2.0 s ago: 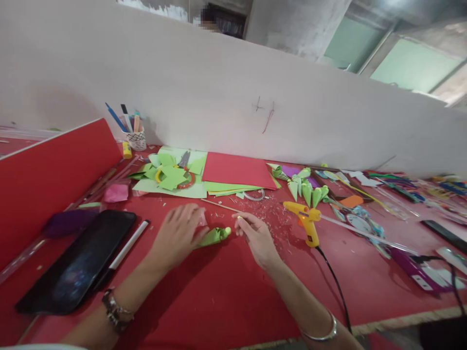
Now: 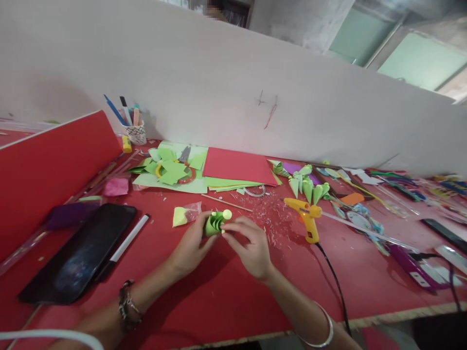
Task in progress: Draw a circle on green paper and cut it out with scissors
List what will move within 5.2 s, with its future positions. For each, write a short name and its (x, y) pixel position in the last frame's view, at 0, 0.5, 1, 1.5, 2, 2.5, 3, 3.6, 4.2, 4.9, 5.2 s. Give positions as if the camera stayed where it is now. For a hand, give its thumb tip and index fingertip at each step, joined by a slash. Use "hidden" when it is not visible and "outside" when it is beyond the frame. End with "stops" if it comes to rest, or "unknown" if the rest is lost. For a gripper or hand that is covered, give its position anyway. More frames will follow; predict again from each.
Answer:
green paper cone flower with yellow tip: (215, 224) (216, 225) (216, 225) (216, 226) (215, 225) (217, 226) (217, 227) (215, 234) (219, 231) (218, 230) (216, 236)
left hand: (216, 232)/(217, 218) (218, 233)/(219, 220) (217, 233)/(218, 219) (215, 233)/(217, 219) (216, 233)/(217, 219) (216, 234)/(218, 220) (217, 237)/(219, 221) (227, 246)/(216, 249) (216, 242)/(221, 232) (209, 239)/(215, 234) (216, 244)/(217, 238)
right hand: (225, 234)/(219, 229) (227, 235)/(220, 228) (226, 234)/(220, 233) (226, 235)/(220, 232) (226, 237)/(219, 230) (224, 238)/(219, 234) (224, 240)/(218, 235) (228, 235)/(228, 212) (228, 232)/(225, 218) (229, 232)/(226, 216) (227, 232)/(222, 225)

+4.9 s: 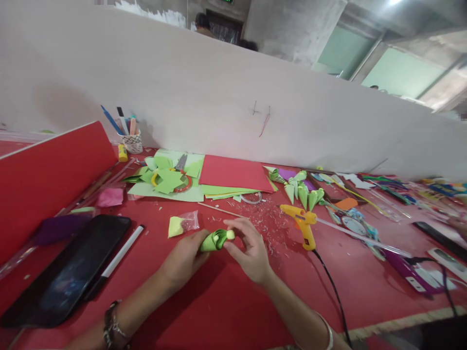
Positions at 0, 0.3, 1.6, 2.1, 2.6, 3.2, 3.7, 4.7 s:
green paper cone flower with yellow tip: (215, 240) (213, 246) (214, 245) (214, 244) (214, 245) (216, 230) (224, 235) (215, 239)
left hand: (206, 249)/(212, 244) (213, 255)/(214, 248) (208, 251)/(211, 245) (215, 256)/(217, 241) (220, 257)/(222, 246) (214, 241)/(222, 239) (224, 254)/(225, 258) (217, 255)/(216, 267)
right hand: (226, 242)/(223, 225) (224, 242)/(219, 235) (225, 245)/(222, 235) (227, 245)/(222, 233) (225, 244)/(220, 234) (221, 252)/(221, 220) (218, 246)/(220, 233) (211, 261)/(214, 259)

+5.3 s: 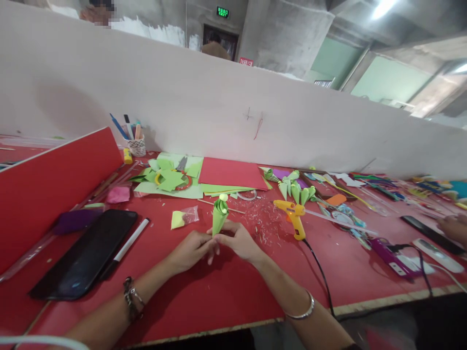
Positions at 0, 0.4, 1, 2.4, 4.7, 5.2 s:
green paper cone flower with yellow tip: (220, 215) (229, 208) (200, 220) (206, 210) (305, 188) (307, 193)
left hand: (219, 239)/(217, 258) (215, 231)/(213, 239) (214, 228)/(211, 228) (208, 212)/(203, 209) (217, 242)/(214, 248) (216, 241)/(213, 249)
right hand: (213, 238)/(209, 237) (220, 224)/(216, 229) (209, 243)/(209, 250) (211, 233)/(210, 246) (294, 191)/(296, 195) (302, 193)/(306, 199)

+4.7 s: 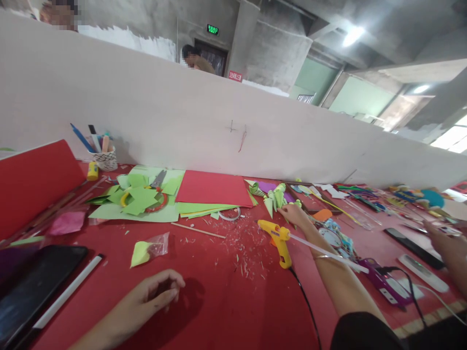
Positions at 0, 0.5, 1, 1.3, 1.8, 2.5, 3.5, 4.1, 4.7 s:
small plastic bag of yellow clay: (148, 250) (148, 250) (148, 250) (158, 243) (146, 236) (140, 234) stops
large green paper sheets: (203, 208) (203, 208) (203, 208) (203, 208) (203, 208) (191, 207) (190, 203) (192, 195) (187, 207)
left hand: (183, 289)/(182, 293) (182, 288)/(180, 296) (160, 315)/(163, 325) (143, 274)/(158, 252) (142, 254)/(155, 242) (134, 255)/(146, 242) stops
right hand: (280, 208)/(283, 211) (289, 210)/(292, 216) (340, 258)/(336, 264) (317, 335)/outside (208, 257)/(200, 271) (194, 208)/(195, 208) (194, 201)/(195, 204) (201, 190)/(199, 186) (193, 208)/(194, 209)

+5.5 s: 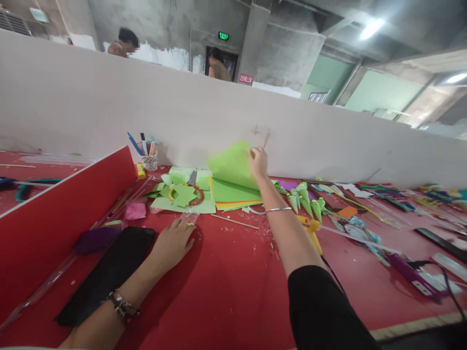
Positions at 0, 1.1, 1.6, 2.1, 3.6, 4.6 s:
large green paper sheets: (232, 167) (245, 269) (240, 271) (240, 281) (240, 243) (242, 236)
left hand: (190, 236)/(195, 228) (211, 281)/(218, 280) (207, 266)/(206, 240) (226, 306)/(237, 265) (227, 228)/(226, 225) (229, 232)/(228, 238)
right hand: (248, 150)/(246, 156) (297, 280)/(293, 300) (270, 264)/(271, 266) (265, 261)/(266, 240) (250, 238)/(252, 225) (261, 227)/(255, 224)

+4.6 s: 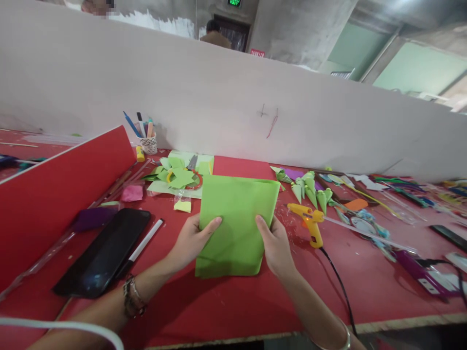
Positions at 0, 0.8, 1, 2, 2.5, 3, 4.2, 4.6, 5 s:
large green paper sheets: (235, 225) (237, 237) (237, 239) (227, 244) (218, 259) (205, 279) (208, 255) stops
right hand: (256, 216)/(251, 213) (252, 225)/(253, 220) (251, 227)/(252, 221) (266, 229)/(259, 217) (280, 208)/(269, 208) (247, 218)/(264, 238) (251, 203)/(268, 223) (247, 203)/(264, 222) (243, 207)/(262, 224)

